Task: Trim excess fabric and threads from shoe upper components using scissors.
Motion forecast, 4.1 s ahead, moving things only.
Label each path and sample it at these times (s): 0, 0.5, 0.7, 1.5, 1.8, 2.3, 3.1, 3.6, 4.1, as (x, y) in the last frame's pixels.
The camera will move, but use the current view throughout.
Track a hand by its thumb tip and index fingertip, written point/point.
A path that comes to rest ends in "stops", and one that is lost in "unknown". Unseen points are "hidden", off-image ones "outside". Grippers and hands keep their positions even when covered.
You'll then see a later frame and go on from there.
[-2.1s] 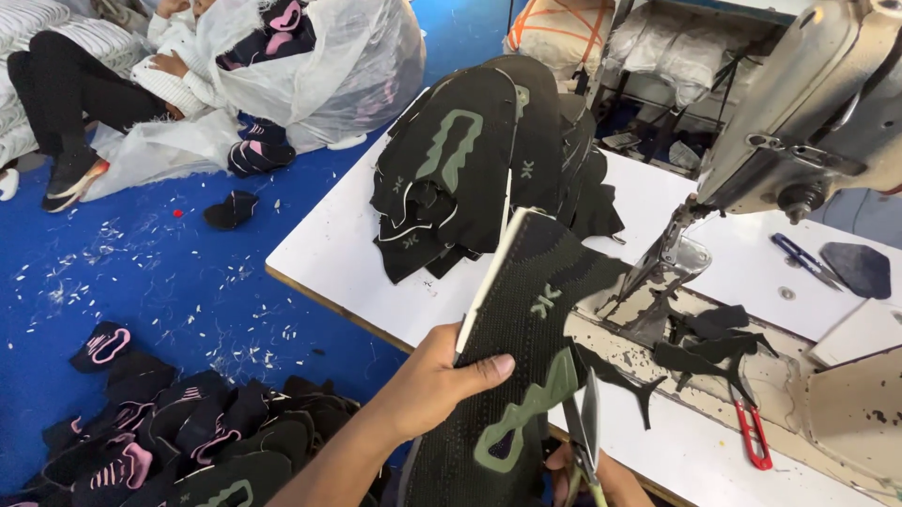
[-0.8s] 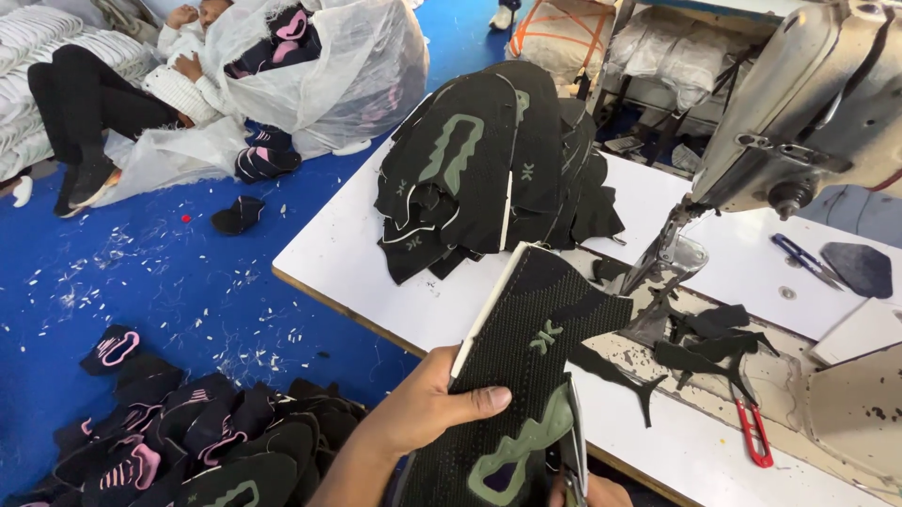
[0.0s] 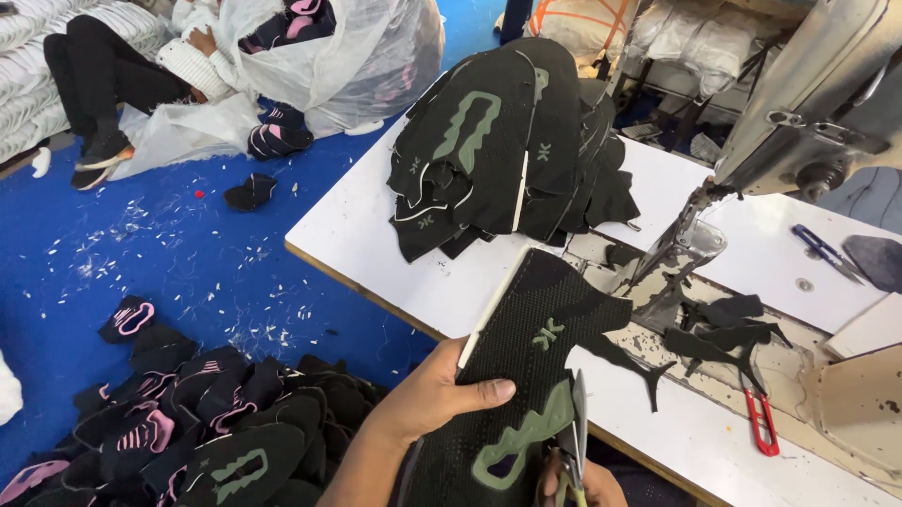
scissors with yellow-green handles: (575, 465) (577, 475) (581, 480) (628, 464) (592, 434) (621, 384) (608, 353) (609, 353) (648, 287)
black shoe upper with green trim: (510, 394) (521, 406) (524, 415) (565, 411) (549, 366) (400, 347) hidden hidden hidden
black shoe upper with green trim: (468, 134) (468, 134) (468, 134) (468, 134) (468, 134) (468, 134) (468, 134) (484, 155) (550, 268)
left hand: (510, 386)/(518, 348) (519, 398)/(530, 365) (522, 407)/(532, 372) (578, 383)/(580, 343) (559, 335)/(560, 312) (389, 311)/(387, 278) (428, 222)/(425, 205) (460, 173)/(423, 149) (539, 331)/(535, 306)
right hand: (552, 501)/(548, 491) (539, 502)/(566, 503) outside (583, 501)/(613, 505) (568, 469)/(588, 466) (584, 416)/(590, 378) (588, 387)/(590, 356) (596, 372)/(588, 355) (598, 325)/(603, 300)

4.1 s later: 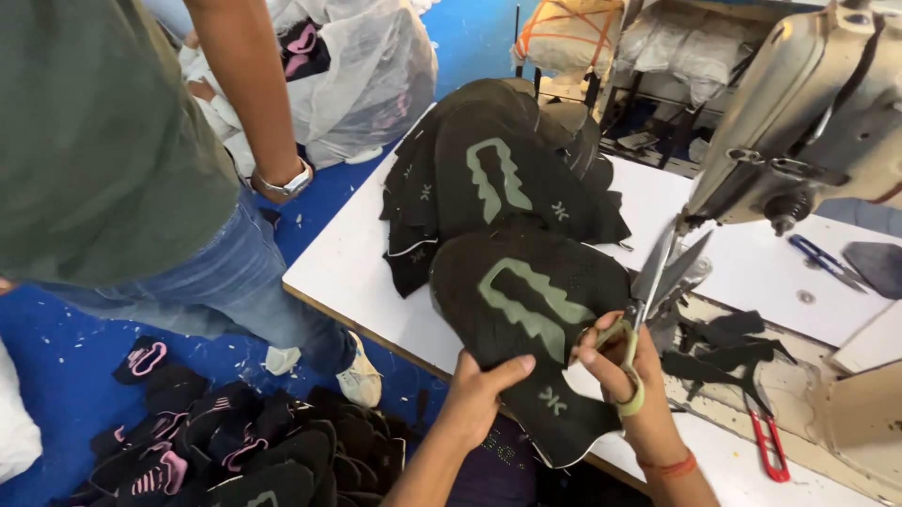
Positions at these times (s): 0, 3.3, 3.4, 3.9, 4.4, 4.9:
scissors with yellow-green handles: (638, 313) (612, 396) (610, 397) (602, 399) (593, 410) (596, 422)
black shoe upper with green trim: (533, 303) (527, 303) (526, 298) (522, 305) (516, 313) (513, 325)
left hand: (529, 364)/(525, 335) (557, 392)/(556, 368) (555, 387)/(556, 366) (550, 393)/(552, 370) (529, 375)/(522, 353) (532, 381)/(525, 359)
right hand: (589, 355)/(594, 327) (463, 491)/(461, 460) unknown

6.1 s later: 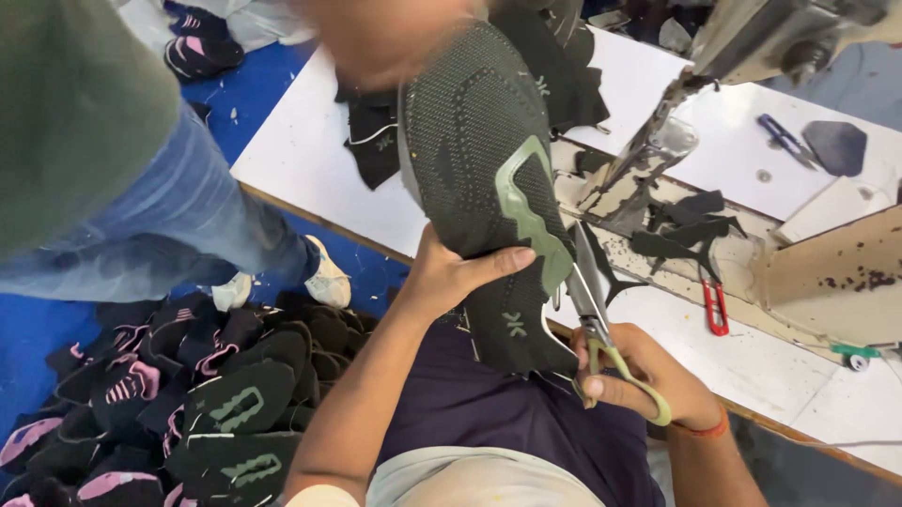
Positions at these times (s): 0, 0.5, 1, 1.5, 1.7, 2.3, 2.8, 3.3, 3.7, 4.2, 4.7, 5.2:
scissors with yellow-green handles: (595, 327) (585, 336) (586, 331) (588, 344) (587, 343) (586, 346) (584, 346) (582, 348) (590, 343) (586, 332) (588, 348) (587, 354)
black shoe upper with green trim: (500, 190) (514, 169) (538, 195) (539, 210) (556, 223) (568, 227) (571, 239) (576, 252) (560, 246) (552, 242) (558, 257) (560, 276)
left hand: (524, 256)/(520, 231) (500, 236)/(496, 207) (524, 266)/(524, 233) (523, 279)/(525, 239) (528, 291)/(531, 255) (542, 279)/(534, 253) (539, 289)/(538, 270) (544, 304)/(547, 273) (554, 303)/(550, 286) (548, 282)/(544, 258) (538, 284)/(533, 252) (539, 288)/(533, 235)
right hand: (583, 386)/(583, 372) (614, 398)/(567, 370) (608, 390)/(562, 362) (576, 393)/(576, 379) (567, 391)/(567, 374) (560, 388)/(560, 372) (564, 389)/(566, 377) (565, 400)/(562, 380) (560, 388)/(558, 370) (563, 384)/(553, 359) (565, 396)/(558, 377) (595, 407)/(568, 389)

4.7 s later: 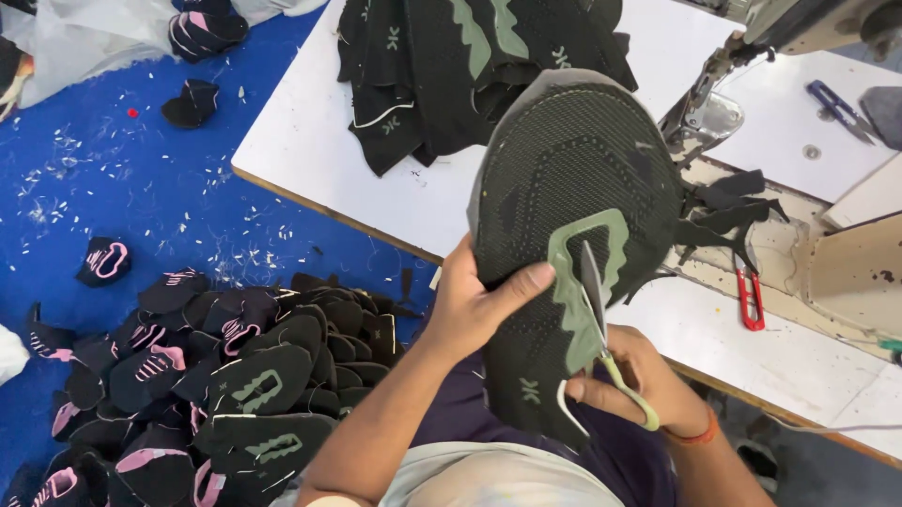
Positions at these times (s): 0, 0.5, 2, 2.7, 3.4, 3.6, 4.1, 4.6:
scissors with yellow-green handles: (602, 338) (601, 347) (593, 319) (604, 332) (600, 352) (598, 354) (596, 348) (639, 395)
black shoe upper with green trim: (571, 246) (573, 266) (560, 264) (572, 288) (571, 292) (567, 298) (568, 285) (594, 264)
left hand: (549, 276)/(543, 241) (550, 280)/(543, 223) (546, 290)/(536, 260) (560, 304)/(558, 277) (562, 311)/(560, 279) (557, 314)/(556, 278) (547, 301)/(549, 273) (551, 297)/(548, 252)
right hand: (578, 388)/(571, 367) (609, 404)/(581, 382) (566, 396)/(565, 334) (584, 399)/(565, 349) (580, 395)/(568, 365) (575, 397)/(559, 355) (576, 390)/(567, 344) (587, 353)/(579, 337)

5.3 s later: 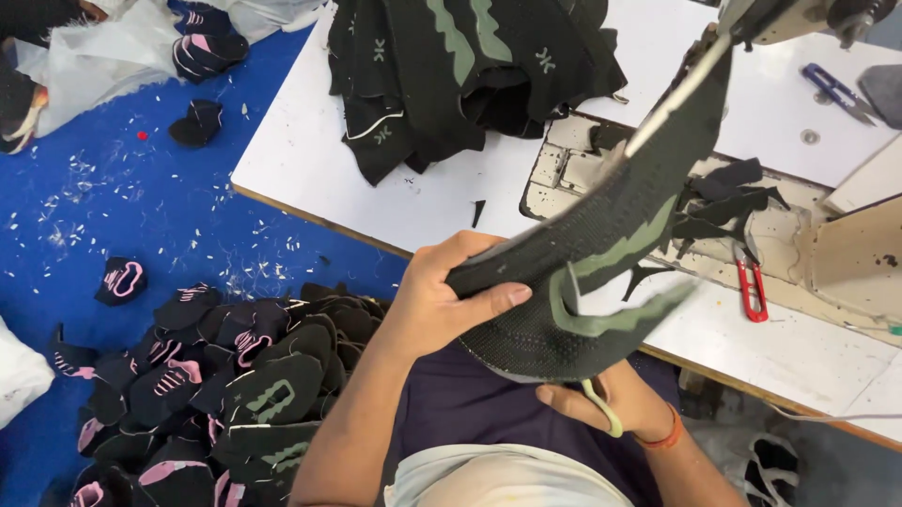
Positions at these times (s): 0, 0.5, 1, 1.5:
scissors with yellow-green handles: (592, 392) (585, 307) (586, 285) (575, 303)
black shoe upper with green trim: (564, 275) (564, 277) (572, 258) (576, 250)
left hand: (524, 296)/(519, 254) (522, 300)/(517, 266) (522, 297)/(506, 265) (538, 306)/(518, 279)
right hand: (549, 394)/(543, 367) (559, 388)/(552, 342) (561, 379)/(559, 322) (570, 387)/(564, 325)

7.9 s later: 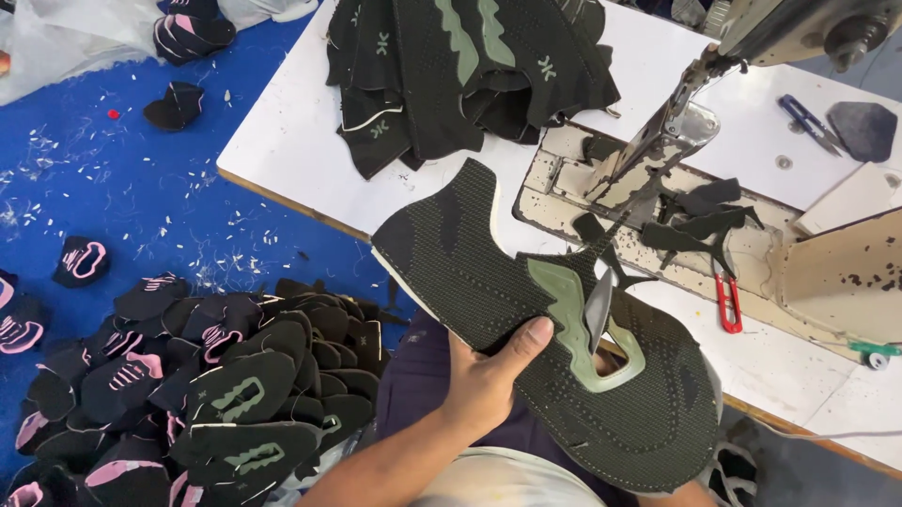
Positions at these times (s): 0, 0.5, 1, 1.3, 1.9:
black shoe upper with green trim: (564, 338) (546, 331) (548, 335) (532, 338) (477, 310)
left hand: (541, 329)/(532, 300) (528, 316)/(518, 288) (534, 322)/(527, 298) (521, 322)/(515, 301) (455, 288)/(452, 261)

